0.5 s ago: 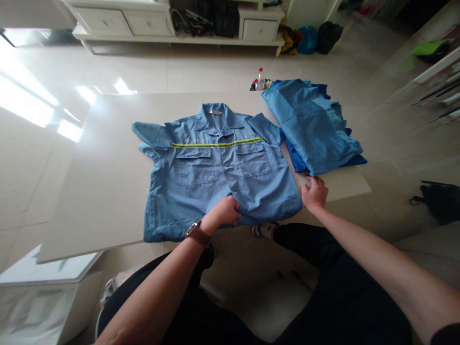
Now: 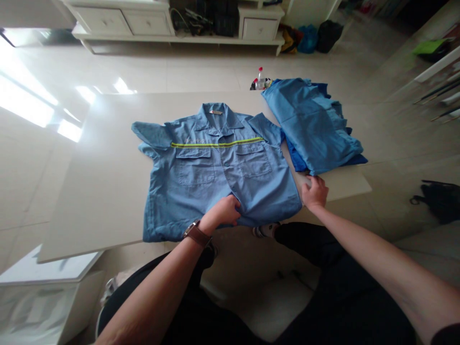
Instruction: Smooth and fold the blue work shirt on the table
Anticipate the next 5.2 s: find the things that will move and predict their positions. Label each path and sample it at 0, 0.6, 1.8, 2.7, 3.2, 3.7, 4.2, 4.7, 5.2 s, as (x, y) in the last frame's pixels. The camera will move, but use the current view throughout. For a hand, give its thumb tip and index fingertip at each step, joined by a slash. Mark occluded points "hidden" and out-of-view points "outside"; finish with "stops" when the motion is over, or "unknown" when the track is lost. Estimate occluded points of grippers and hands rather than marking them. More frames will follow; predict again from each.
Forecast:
left hand: (235, 217)/(238, 220) (238, 216)/(238, 215) (239, 217)/(238, 211) (239, 218)/(238, 211) (238, 216)/(240, 209) (239, 214)/(240, 211) (237, 211)/(240, 209) (235, 193)/(229, 189) (233, 200)/(233, 199)

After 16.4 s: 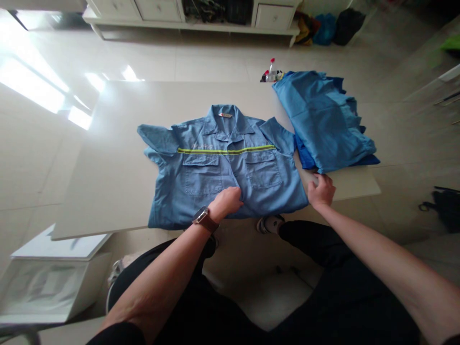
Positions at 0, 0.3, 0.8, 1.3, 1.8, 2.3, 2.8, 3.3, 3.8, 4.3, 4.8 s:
blue work shirt with yellow stripe: (229, 173) (228, 173) (228, 174) (228, 174) (228, 173) (227, 174) (226, 179) (227, 181) (228, 180) (228, 183) (229, 184)
left hand: (241, 204)/(237, 200) (241, 204)/(237, 200) (241, 203)/(238, 201) (241, 202)/(238, 201) (237, 197)/(236, 197) (234, 175)/(232, 176) (233, 180)/(231, 181) (234, 182)/(231, 182) (233, 179)/(232, 181) (232, 183)/(232, 182) (234, 188)/(232, 184)

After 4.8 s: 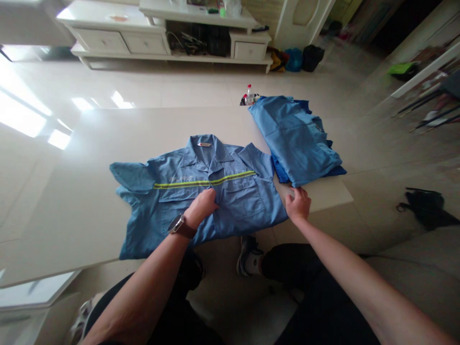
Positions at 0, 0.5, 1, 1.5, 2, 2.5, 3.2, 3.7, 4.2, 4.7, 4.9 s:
left hand: (216, 207)/(214, 203) (213, 204)/(213, 204) (212, 184)/(208, 182) (212, 183)/(209, 186) (213, 185)/(208, 189) (211, 187)/(208, 190) (209, 187)/(209, 188) (209, 187)/(209, 187) (208, 187)/(207, 187) (208, 188)/(210, 189) (207, 188)/(210, 190)

